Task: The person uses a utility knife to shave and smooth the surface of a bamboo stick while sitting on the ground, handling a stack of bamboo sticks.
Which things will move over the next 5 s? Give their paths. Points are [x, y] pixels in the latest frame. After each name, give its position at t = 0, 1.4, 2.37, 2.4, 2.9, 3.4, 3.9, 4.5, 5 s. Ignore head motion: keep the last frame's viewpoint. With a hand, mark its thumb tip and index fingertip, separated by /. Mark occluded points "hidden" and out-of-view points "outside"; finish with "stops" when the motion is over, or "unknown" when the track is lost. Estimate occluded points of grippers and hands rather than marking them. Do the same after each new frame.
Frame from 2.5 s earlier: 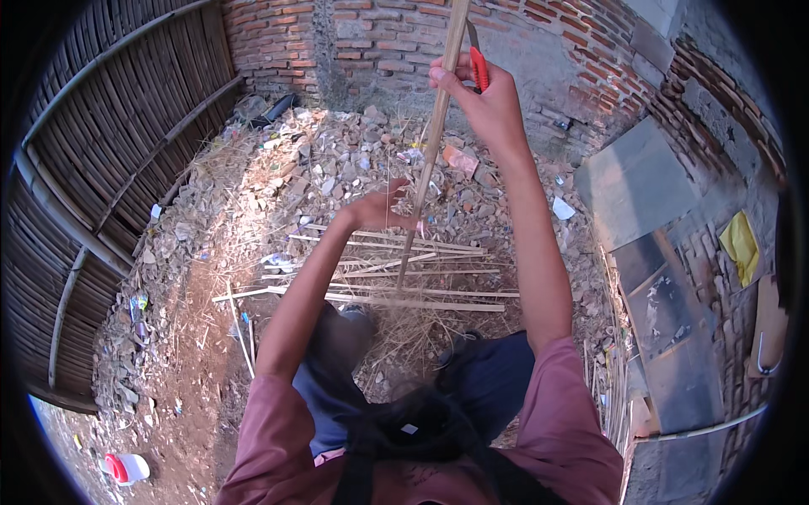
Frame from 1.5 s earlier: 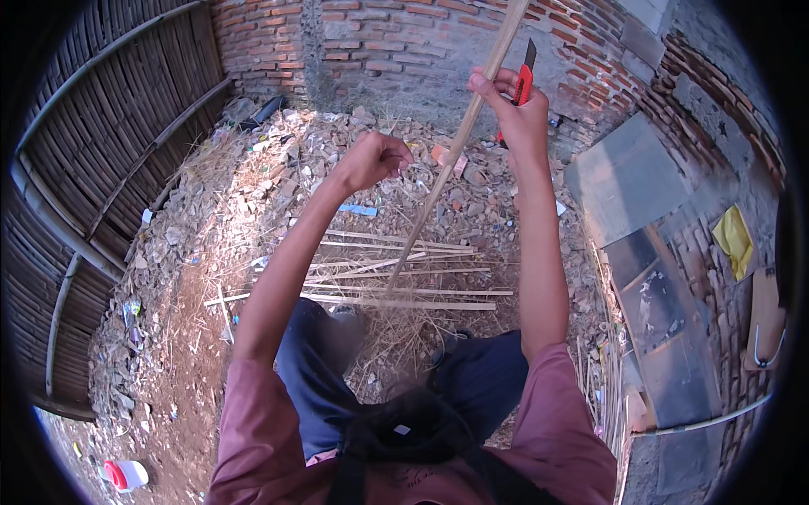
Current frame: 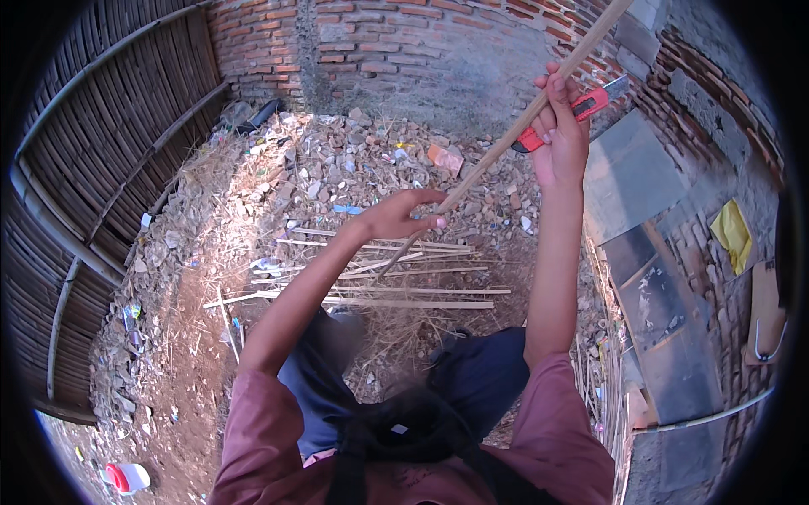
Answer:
long flat bamboo stick: [501, 146] [425, 194] [378, 198] [377, 193] [395, 248] [421, 260] [416, 262] [418, 263] [409, 263]
red utility knife: [582, 107] [484, 171] [495, 210] [498, 215] [468, 230] [440, 271] [428, 282] [434, 275] [411, 293]
left hand: [444, 229]/[447, 194] [408, 209]/[394, 211] [373, 209]/[359, 214] [369, 209]/[356, 214] [368, 303]/[365, 291] [371, 323]/[371, 327] [389, 321]/[376, 323] [391, 315]/[383, 316] [403, 311]/[385, 309]
right hand: [551, 79]/[539, 65] [499, 183]/[491, 132] [494, 223]/[501, 205] [496, 227]/[504, 211] [468, 238]/[468, 222] [432, 278]/[439, 261] [420, 290]/[427, 273] [425, 284]/[433, 269] [409, 304]/[411, 283]

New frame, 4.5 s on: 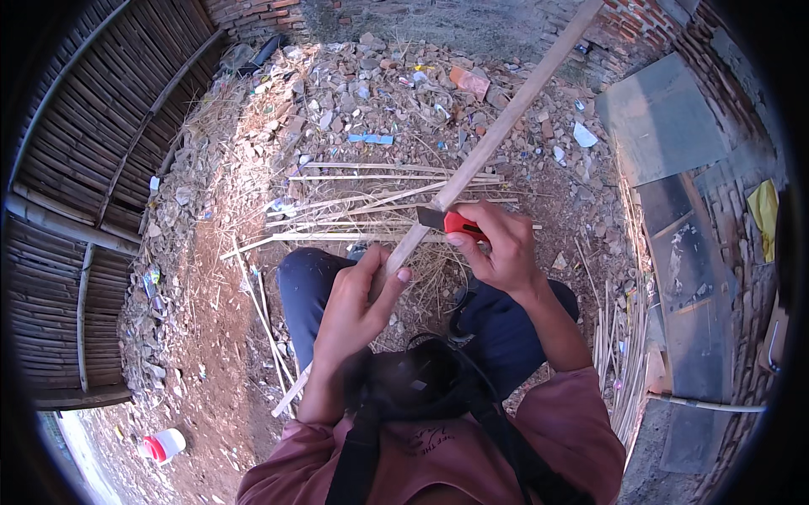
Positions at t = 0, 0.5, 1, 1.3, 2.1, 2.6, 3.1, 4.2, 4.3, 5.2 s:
long flat bamboo stick: [437, 206] [427, 206] [421, 205] [419, 204] [417, 214] [416, 218] [410, 213] [405, 226] stops
red utility knife: [458, 223] [430, 243] [425, 241] [426, 237] [541, 158] [451, 222] [423, 238] [504, 182] [467, 207] [422, 248]
left hand: [406, 271]/[396, 272] [419, 266]/[399, 263] [422, 253]/[405, 248] [425, 249]/[405, 245] [411, 265]/[389, 280] [403, 254]/[394, 268] [416, 256]/[399, 252] [389, 251]/[389, 268] [393, 251]/[391, 268] [417, 260]/[402, 253]
right hand: [446, 234]/[456, 215] [427, 257]/[429, 231] [423, 253]/[426, 230] [427, 248]/[428, 228] [530, 159]/[536, 145] [441, 232]/[447, 210] [417, 254]/[421, 225] [493, 188]/[497, 183] [455, 215]/[462, 205] [417, 260]/[417, 238]

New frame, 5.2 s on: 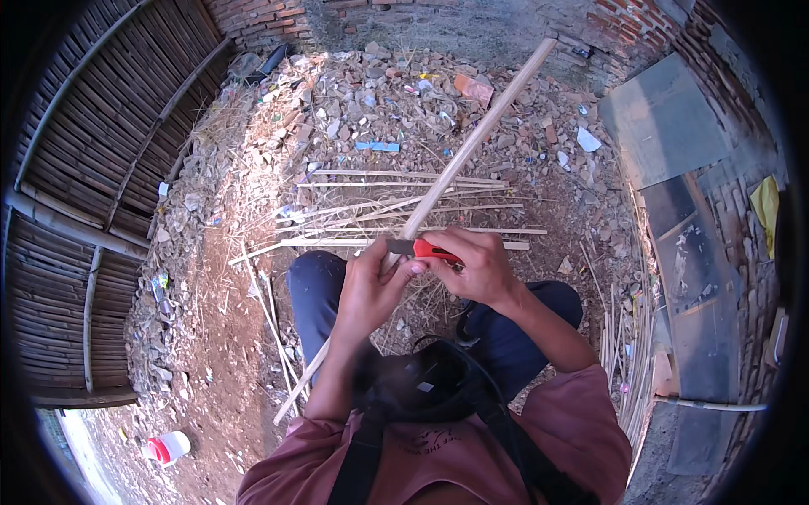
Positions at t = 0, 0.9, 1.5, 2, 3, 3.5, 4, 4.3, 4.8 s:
red utility knife: [427, 250] [429, 243] [485, 191] [449, 224] [416, 256] [418, 248] [434, 236] [462, 207] [481, 184]
left hand: [422, 261]/[408, 255] [424, 256]/[404, 259] [418, 267]/[401, 276] [408, 270]/[391, 276] [416, 266]/[399, 271] [415, 263]/[402, 267] [414, 267]/[405, 274] [405, 276]/[399, 290] [399, 283]/[393, 302]
right hand: [422, 261]/[422, 240] [420, 255]/[427, 232] [462, 204]/[469, 188] [437, 235]/[442, 216] [411, 268]/[411, 245] [413, 262]/[418, 240] [425, 247]/[431, 231] [450, 213]/[455, 198] [472, 189]/[476, 176]

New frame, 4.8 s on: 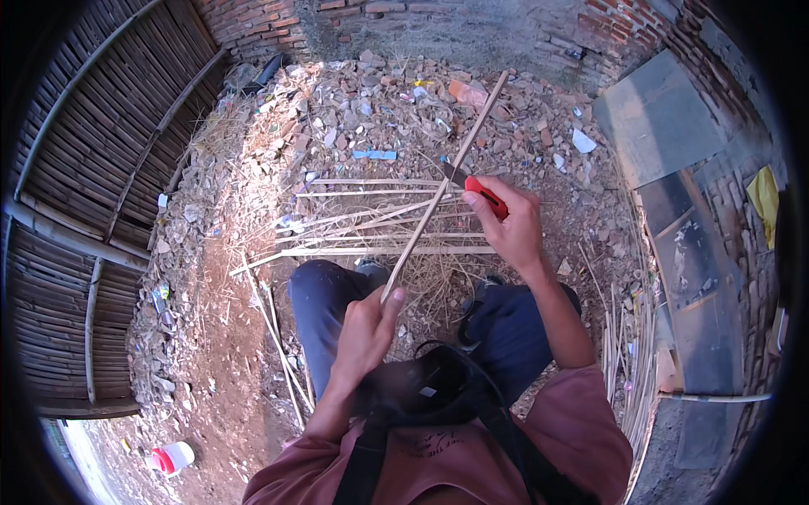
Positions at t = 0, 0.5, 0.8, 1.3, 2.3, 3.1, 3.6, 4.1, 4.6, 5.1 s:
long flat bamboo stick: [415, 239] [410, 244] [386, 235] [385, 233] [390, 234] [395, 235] [394, 232] [410, 240] [407, 245] [410, 247]
red utility knife: [478, 189] [540, 142] [489, 173] [401, 275] [404, 274] [405, 267] [407, 261] [455, 204] [454, 205] [478, 163]
left hand: [400, 289]/[394, 308] [392, 297]/[391, 311] [380, 284]/[380, 300] [401, 293]/[389, 292] [402, 288]/[389, 273] [403, 279]/[384, 272] [405, 274]/[385, 281] [400, 291]/[393, 305] [390, 300]/[384, 315] [386, 316]/[378, 329]
right hand: [468, 194]/[472, 181] [534, 142]/[536, 138] [481, 183]/[482, 175] [399, 291]/[393, 269] [403, 287]/[394, 265] [402, 280]/[398, 256] [402, 275]/[401, 247] [447, 209]/[450, 190] [447, 212]/[449, 190] [470, 171]/[469, 156]

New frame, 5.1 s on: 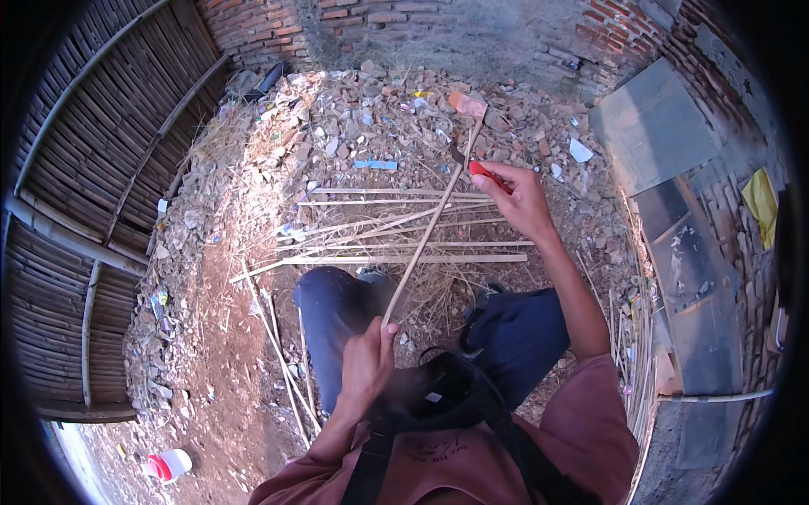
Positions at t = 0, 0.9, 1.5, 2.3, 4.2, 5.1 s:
long flat bamboo stick: [417, 254] [383, 237] [400, 236] [393, 235] [392, 226] [397, 222]
red utility knife: [483, 173] [514, 176] [431, 258] [401, 299] [405, 271] [409, 264]
left hand: [394, 322]/[385, 335] [349, 309]/[362, 339] [374, 291]/[387, 316] [415, 315]/[406, 302] [412, 284]/[383, 306] [407, 274]/[395, 276]
right hand: [476, 180]/[474, 165] [501, 162]/[490, 165] [425, 270]/[422, 249] [403, 309]/[396, 290] [406, 284]/[400, 260] [408, 277]/[406, 253]

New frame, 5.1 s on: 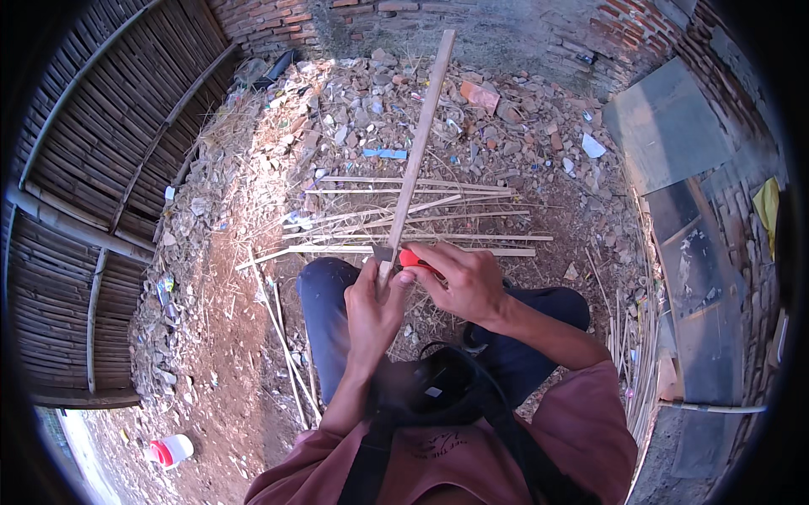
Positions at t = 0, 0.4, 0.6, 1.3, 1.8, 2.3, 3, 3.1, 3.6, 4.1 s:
long flat bamboo stick: [401, 215] [402, 212] [410, 223] [407, 230] [425, 244] [428, 252] [395, 227] [393, 229] [378, 227] [379, 227]
red utility knife: [412, 259] [418, 254] [454, 210] [459, 202] [499, 154] [546, 128] [510, 214] [498, 201] [438, 230] [404, 278]
left hand: [409, 268]/[397, 269] [411, 269]/[400, 275] [409, 278]/[398, 288] [395, 283]/[388, 304] [403, 306]/[391, 322] [397, 319]/[384, 334] [379, 295]/[375, 312] [377, 294]/[376, 313] [396, 311]/[374, 313] [409, 325]/[373, 299]
right hand: [410, 272]/[409, 247] [415, 265]/[415, 238] [440, 227]/[442, 202] [452, 210]/[452, 187] [488, 164]/[492, 147] [538, 136]/[537, 131] [505, 221]/[508, 205] [497, 213]/[499, 199] [438, 237]/[436, 217] [394, 301]/[392, 275]

